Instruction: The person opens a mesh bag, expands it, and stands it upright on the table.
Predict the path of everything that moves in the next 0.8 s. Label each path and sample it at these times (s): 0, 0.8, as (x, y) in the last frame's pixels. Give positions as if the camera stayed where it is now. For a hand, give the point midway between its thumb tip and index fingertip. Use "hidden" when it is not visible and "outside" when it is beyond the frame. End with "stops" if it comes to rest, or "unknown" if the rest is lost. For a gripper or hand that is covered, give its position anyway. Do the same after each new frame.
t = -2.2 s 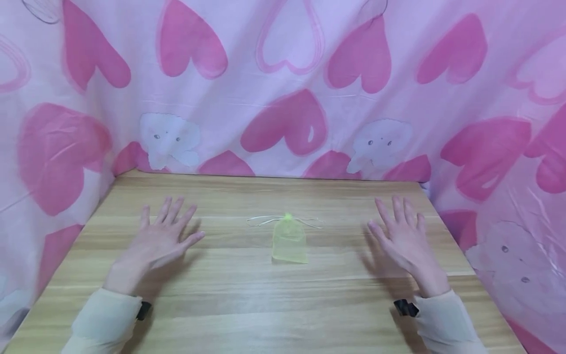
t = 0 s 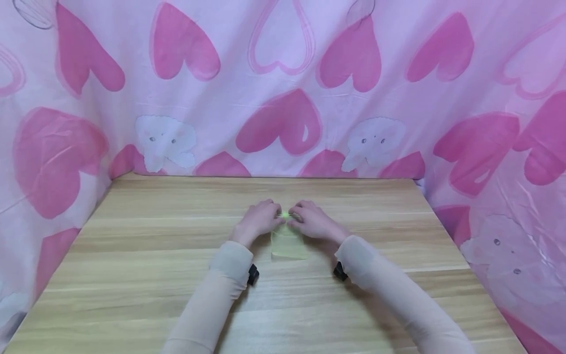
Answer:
yellow mesh drawstring bag: (287, 238) (292, 221)
left hand: (283, 219) (287, 206)
right hand: (288, 219) (289, 203)

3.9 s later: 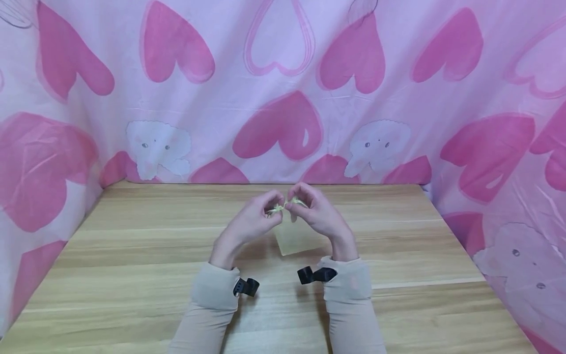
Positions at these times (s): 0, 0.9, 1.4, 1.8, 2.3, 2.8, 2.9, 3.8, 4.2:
yellow mesh drawstring bag: (295, 229) (283, 235) (284, 231) (283, 226) (284, 223) (292, 215) (292, 215) (287, 208) (289, 204)
left hand: (284, 212) (282, 219) (271, 217) (275, 212) (286, 214) (286, 213) (286, 213) (279, 204) (285, 194)
right hand: (288, 204) (291, 220) (299, 218) (293, 214) (291, 208) (298, 200) (299, 200) (296, 209) (300, 204)

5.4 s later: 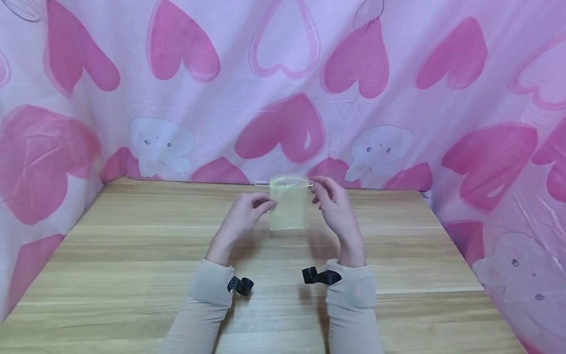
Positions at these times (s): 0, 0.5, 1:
left hand: (277, 204) (272, 199) (268, 185)
right hand: (314, 182) (301, 201) (307, 194)

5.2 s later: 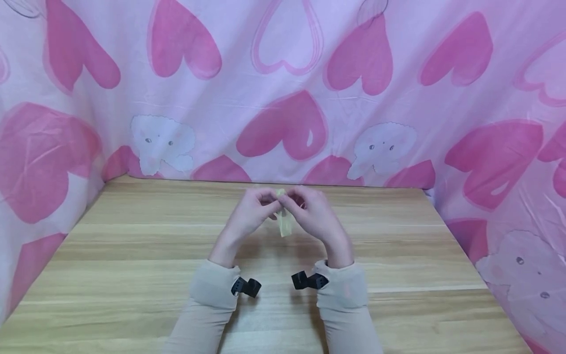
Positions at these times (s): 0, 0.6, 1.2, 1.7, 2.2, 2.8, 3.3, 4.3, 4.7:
yellow mesh drawstring bag: (284, 214) (278, 217) (284, 216) (280, 214) (285, 211) (285, 194) (287, 207) (286, 184) (287, 180)
right hand: (280, 200) (286, 202) (287, 203) (286, 203) (287, 202) (291, 202) (295, 204) (291, 196) (291, 200)

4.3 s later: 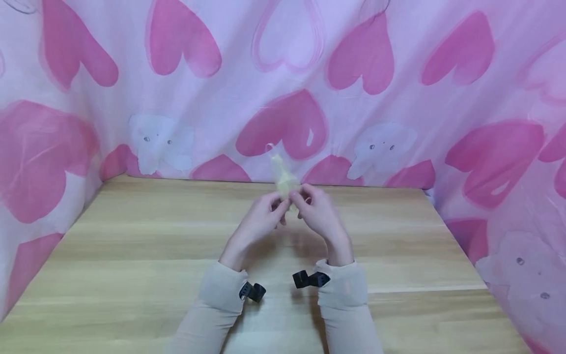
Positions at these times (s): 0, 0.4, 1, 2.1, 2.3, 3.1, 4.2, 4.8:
yellow mesh drawstring bag: (286, 184) (287, 180) (289, 178) (286, 182) (284, 175) (288, 167) (286, 172) (285, 174)
left hand: (292, 204) (287, 201) (291, 200) (284, 198) (284, 197) (291, 189) (285, 198) (285, 201)

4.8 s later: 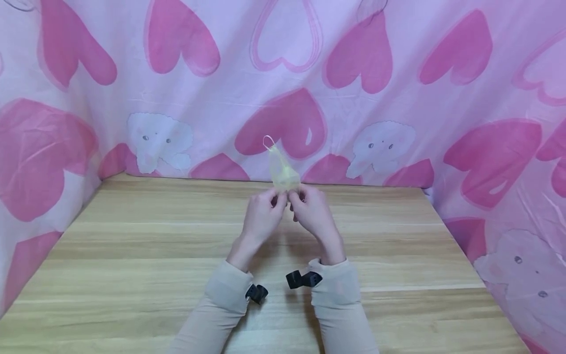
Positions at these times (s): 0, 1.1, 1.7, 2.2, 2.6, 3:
yellow mesh drawstring bag: (284, 173) (284, 184) (285, 199) (283, 194) (284, 201) (284, 192)
left hand: (283, 200) (276, 181) (282, 190) (277, 189) (277, 198) (277, 191)
right hand: (289, 196) (298, 203) (296, 198) (296, 202) (295, 202) (292, 210)

